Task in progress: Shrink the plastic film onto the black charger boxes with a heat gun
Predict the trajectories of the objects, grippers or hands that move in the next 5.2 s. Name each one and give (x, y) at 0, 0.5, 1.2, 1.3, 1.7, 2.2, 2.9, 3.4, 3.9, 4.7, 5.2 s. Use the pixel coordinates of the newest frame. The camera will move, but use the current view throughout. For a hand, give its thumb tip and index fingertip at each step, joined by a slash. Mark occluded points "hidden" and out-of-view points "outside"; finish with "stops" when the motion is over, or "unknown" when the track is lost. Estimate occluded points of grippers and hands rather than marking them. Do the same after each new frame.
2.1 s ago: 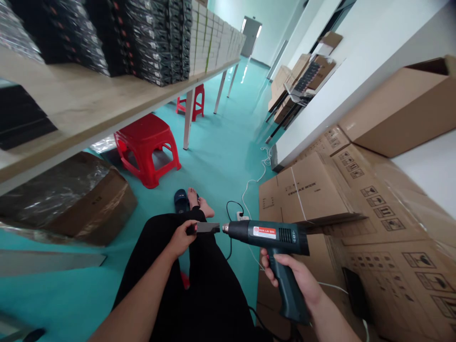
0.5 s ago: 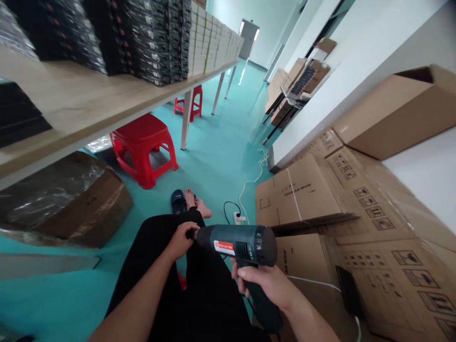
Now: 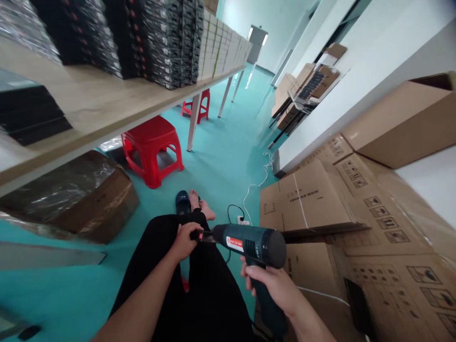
dark teal heat gun: (251, 244) (253, 246) (260, 243) (260, 243) (263, 236) (243, 242) (252, 269) (248, 276) (224, 252) (250, 251) (239, 258)
black charger box in film: (202, 235) (197, 230) (199, 229) (199, 229) (197, 228) (189, 241) (189, 236) (181, 237) (183, 239) (183, 227) (183, 223)
left hand: (193, 239)/(200, 231) (190, 235)/(197, 225) (190, 235)/(196, 223) (190, 235)/(196, 223) (190, 236)/(194, 227) (183, 231)/(186, 228) (180, 227)/(181, 224) (181, 220)/(194, 221) (182, 219)/(192, 220) (171, 214)/(181, 212) (171, 215)/(183, 213)
right hand: (242, 271)/(235, 270) (255, 268)/(246, 263) (260, 264)/(252, 261) (259, 264)/(251, 261) (261, 255)/(253, 252) (244, 268)/(235, 262) (251, 300)/(241, 293) (259, 311)/(247, 302) (235, 276)/(228, 273) (251, 277)/(241, 271) (239, 283)/(229, 272)

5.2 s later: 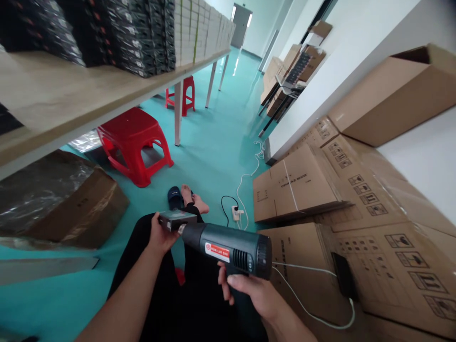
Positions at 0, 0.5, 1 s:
dark teal heat gun: (232, 250) (251, 238) (254, 236)
left hand: (164, 213)/(177, 210) (166, 215)/(174, 210) (172, 217)/(175, 212)
right hand: (232, 274)/(223, 264) (250, 258)/(241, 254) (252, 255)/(241, 251)

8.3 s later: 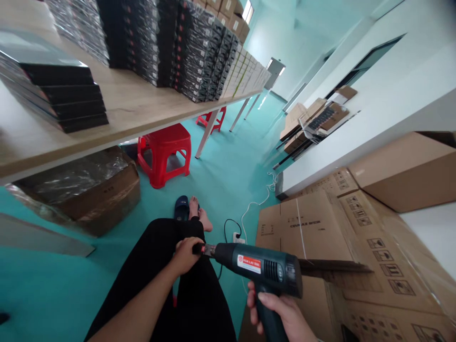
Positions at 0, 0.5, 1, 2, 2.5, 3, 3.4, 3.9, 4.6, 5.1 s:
dark teal heat gun: (260, 266) (269, 268) (293, 288) (266, 289) (250, 271) (247, 253) (249, 246) (238, 267) (251, 263) (244, 264)
black charger box in film: (202, 250) (206, 248) (202, 248) (194, 248) (193, 247) (192, 245) (195, 242) (194, 238) (195, 241) (196, 243)
right hand: (260, 292)/(249, 287) (269, 290)/(259, 286) (296, 319)/(278, 310) (271, 325)/(255, 316) (250, 298)/(240, 292) (249, 278)/(241, 272) (245, 269)/(237, 265) (242, 290)/(232, 284) (252, 285)/(242, 279) (241, 295)/(230, 285)

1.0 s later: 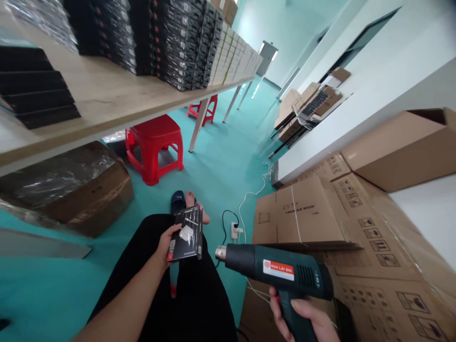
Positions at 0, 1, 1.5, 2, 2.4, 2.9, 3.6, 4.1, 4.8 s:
dark teal heat gun: (285, 272) (259, 275) (243, 259) (239, 242) (241, 236) (231, 256) (244, 251) (236, 253) (266, 250)
black charger box in film: (197, 241) (189, 241) (188, 240) (187, 239) (189, 236) (187, 232) (188, 234) (190, 236) (192, 239)
right hand: (288, 300)/(271, 293) (264, 307)/(249, 300) (243, 285)/(234, 280) (242, 265)/(234, 261) (238, 258)/(230, 254) (235, 278)/(226, 273) (245, 272)/(235, 267) (233, 282)/(223, 274) (263, 264)/(254, 260)

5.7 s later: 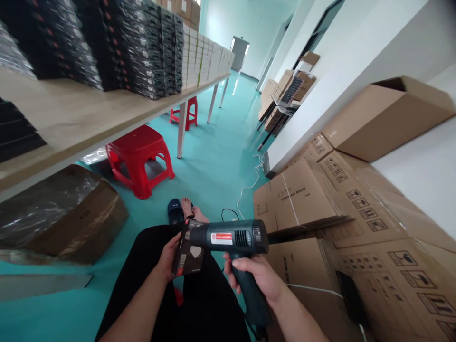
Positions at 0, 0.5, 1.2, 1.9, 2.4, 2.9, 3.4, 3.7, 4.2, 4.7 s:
dark teal heat gun: (232, 237) (230, 244) (241, 229) (249, 246) (248, 250) (234, 258) (246, 250) (250, 247) (255, 247) (258, 257)
black charger box in film: (188, 251) (189, 245) (189, 243) (181, 233) (186, 236) (177, 233) (186, 236) stops
left hand: (185, 235)/(194, 238) (183, 234)/(193, 235) (181, 233)/(192, 234) (171, 228)/(183, 224) (176, 228)/(187, 224) (178, 230)/(186, 225) (174, 229)/(184, 224) (175, 229)/(185, 224) (175, 233)/(182, 227) unknown
right hand: (235, 257)/(227, 253) (233, 275)/(225, 270) (242, 250)/(236, 248) (254, 272)/(243, 269) (245, 276)/(236, 270) (237, 285)/(230, 285) (240, 273)/(234, 270) (248, 270)/(239, 265) (253, 266)/(243, 262) (259, 280)/(248, 274)

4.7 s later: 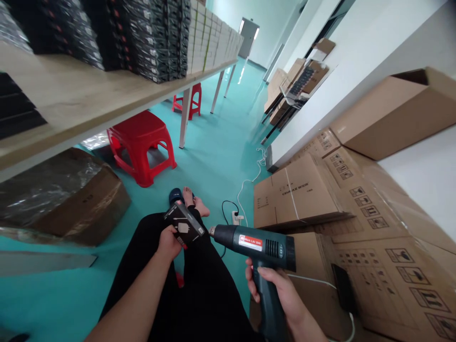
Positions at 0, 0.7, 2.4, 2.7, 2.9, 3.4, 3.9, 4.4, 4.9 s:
dark teal heat gun: (259, 247) (246, 253) (238, 237) (242, 220) (237, 229) (242, 261) (254, 257) (258, 234) (251, 223)
black charger box in film: (187, 225) (187, 226) hidden hidden (188, 237) (186, 233) (180, 229) (190, 234) (192, 235)
right hand: (260, 268)/(249, 262) (247, 280)/(236, 272) (243, 262)/(236, 260) (241, 244)/(233, 240) (239, 255)/(232, 252) (245, 287)/(236, 283) (257, 284)/(245, 278) (257, 246)/(248, 246) (250, 236)/(241, 235)

